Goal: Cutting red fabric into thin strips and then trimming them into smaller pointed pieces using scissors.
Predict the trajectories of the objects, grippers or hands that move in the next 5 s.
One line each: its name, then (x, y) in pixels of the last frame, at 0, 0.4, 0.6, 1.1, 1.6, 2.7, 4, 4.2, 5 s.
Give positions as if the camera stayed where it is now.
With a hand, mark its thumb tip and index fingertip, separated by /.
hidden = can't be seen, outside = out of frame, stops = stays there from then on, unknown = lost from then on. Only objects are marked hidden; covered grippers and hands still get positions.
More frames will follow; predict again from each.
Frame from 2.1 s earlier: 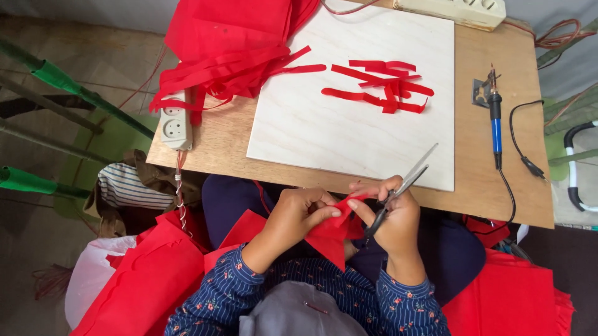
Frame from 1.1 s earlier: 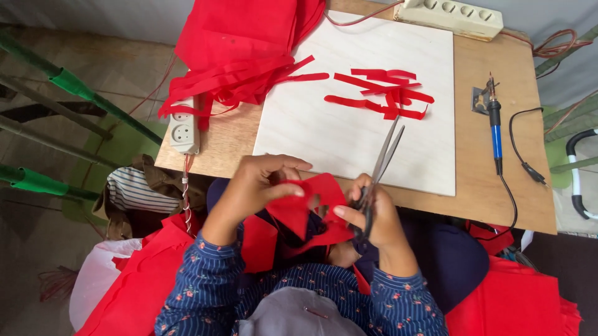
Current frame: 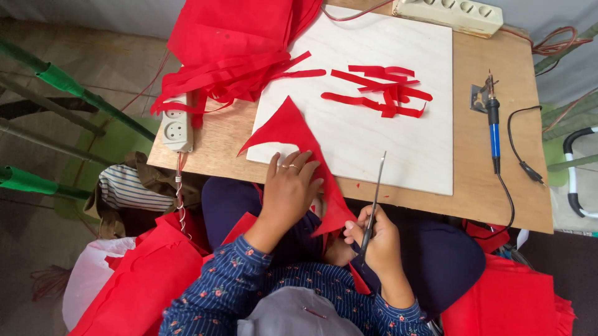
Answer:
black-handled scissors: (374, 210) (353, 211) (349, 208) (386, 209) (383, 207) (369, 211) (362, 214) (333, 193) (364, 189)
red fabric piece with scalloped edge: (304, 149) (311, 151) (312, 153) (321, 167) (323, 167) (308, 159) (307, 155) (307, 158) (315, 178)
left hand: (319, 177)/(316, 163) (332, 179)/(322, 150) (325, 173)/(315, 141) (325, 170)/(319, 155) (333, 162)/(319, 133) (304, 111)/(306, 89) (318, 215)/(318, 209) (316, 219)/(313, 205) (307, 216)/(319, 203)
right hand: (349, 223)/(361, 220) (334, 214)/(359, 206) (343, 210)/(356, 204) (355, 209)/(375, 215) (353, 212)/(370, 217) (332, 215)/(349, 221) (332, 220)/(351, 215) (318, 207)/(335, 200) (326, 216)/(344, 203)

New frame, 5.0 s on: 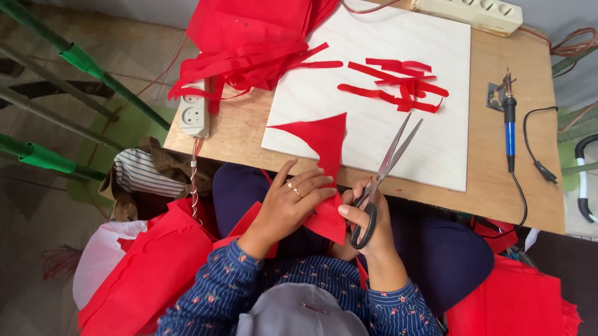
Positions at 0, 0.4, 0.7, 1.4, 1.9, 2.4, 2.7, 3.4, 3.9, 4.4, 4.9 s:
black-handled scissors: (377, 181) (389, 193) (372, 192) (355, 189) (353, 192) (355, 190) (352, 193) (356, 189) (354, 190) (351, 192) (357, 188)
red fabric piece with scalloped edge: (329, 168) (329, 204) (327, 180) (323, 162) (322, 161) (324, 153) (324, 155) (326, 145) (326, 142) (327, 142) (329, 135)
left hand: (321, 204)/(333, 192) (338, 193)/(337, 181) (333, 154)/(330, 155) (322, 107)/(323, 71) (319, 129)/(315, 110) (328, 130)/(320, 98) (329, 144)/(321, 95) (332, 134)/(326, 82) (330, 135)/(327, 82) (334, 134)/(329, 80) (323, 183)/(316, 199)
right hand: (338, 207)/(355, 194) (341, 214)/(365, 200) (337, 206)/(358, 204) (331, 200)/(344, 197) (326, 208)/(338, 203) (329, 203)/(342, 199) (329, 205)/(340, 201) (328, 201)/(340, 197) stops

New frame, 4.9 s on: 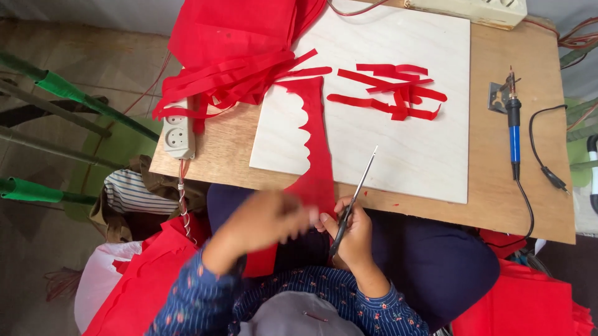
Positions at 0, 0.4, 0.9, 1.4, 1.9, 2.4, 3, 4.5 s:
black-handled scissors: (351, 203) (351, 209) (357, 254) (337, 259) (336, 255) (336, 252) (337, 250) (337, 243)
red fabric piece with scalloped edge: (320, 149) (317, 153) (318, 154) (318, 158) stops
left hand: (311, 208)/(307, 222) (310, 210)/(313, 219) (319, 211)/(310, 219) (323, 214)/(317, 222) (325, 214)/(317, 229) (325, 214)/(319, 224) (326, 214)/(314, 229) (320, 211)/(325, 215)
right hand: (322, 215)/(335, 211) (324, 221)/(335, 217) (339, 273)/(341, 266) (317, 277)/(325, 274) (318, 271)/(327, 269) (317, 268)/(328, 269) (320, 267)/(331, 270) (318, 260)/(330, 267)

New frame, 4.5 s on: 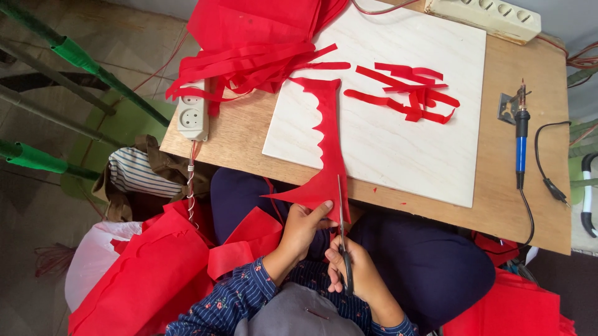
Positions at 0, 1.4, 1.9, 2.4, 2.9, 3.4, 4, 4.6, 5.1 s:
black-handled scissors: (343, 235) (338, 228) (337, 228) (340, 219) (345, 216) (345, 216) (347, 212) (347, 214) (347, 223)
left hand: (330, 202)/(335, 207) (327, 207)/(331, 215) (326, 209)/(329, 215) (329, 208)/(328, 217) (332, 208)/(333, 213) (334, 210)/(335, 215) (336, 218)/(334, 210) (335, 220)/(334, 215) (281, 169)/(283, 165)
right hand: (323, 251)/(334, 258) (320, 242)/(328, 250) (321, 244)/(328, 253) (327, 234)/(333, 243) (330, 228)/(325, 233) (329, 230)/(332, 238) (332, 227)/(329, 232) (331, 228)/(328, 230) (334, 244)/(344, 249)

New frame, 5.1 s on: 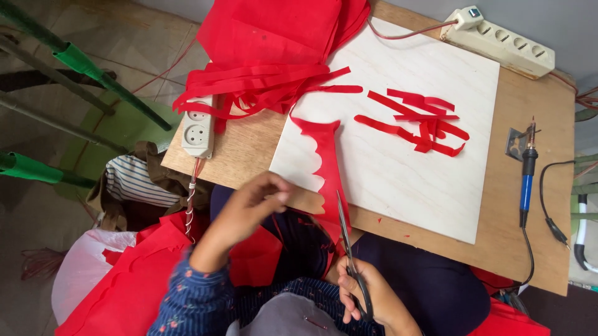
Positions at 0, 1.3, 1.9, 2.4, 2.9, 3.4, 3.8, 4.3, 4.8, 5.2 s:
red fabric piece with scalloped edge: (331, 187) (340, 198) (341, 197) (344, 202) (343, 200) (344, 201) (338, 188) (336, 192) (349, 188) (340, 192)
left hand: (287, 200)/(288, 195) (344, 216)/(343, 183) (346, 215)/(344, 179) (349, 224)/(349, 185) (348, 225)/(343, 172) (350, 231)/(339, 168) (341, 198)/(329, 157) (338, 197)/(344, 157) (345, 197)/(346, 163) (343, 206)/(342, 183)
right hand: (335, 276)/(343, 281) (330, 280)/(341, 281) (329, 277)/(343, 280) (333, 274)/(343, 277) (333, 273)/(343, 277) (333, 272)/(345, 276) (327, 277)/(345, 278) (322, 282)/(342, 281) (333, 277)/(343, 279) (335, 275)/(343, 278)

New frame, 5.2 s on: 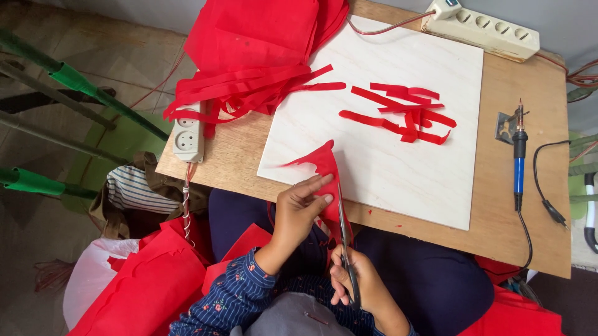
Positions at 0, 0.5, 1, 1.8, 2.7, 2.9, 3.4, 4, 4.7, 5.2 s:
black-handled scissors: (345, 245) (345, 243) (344, 242) (347, 240) (343, 240) (343, 240) (343, 240) (344, 239) (348, 235) (348, 231)
left hand: (331, 198)/(329, 176) (331, 204)/(328, 178) (331, 205)/(324, 173) (335, 214)/(330, 178) (333, 200)/(323, 164) (333, 200)/(323, 165) (334, 203)/(325, 167) (335, 203)/(325, 168) (340, 211)/(333, 176) (339, 213)/(334, 178)
right hand: (328, 266)/(337, 270) (326, 264)/(338, 265) (325, 264)/(338, 266) (327, 261)/(340, 264) (324, 263)/(336, 263) (324, 265)/(338, 264) (326, 265)/(337, 264) (324, 261)/(339, 262) (327, 254)/(339, 257) (332, 252)/(341, 255)

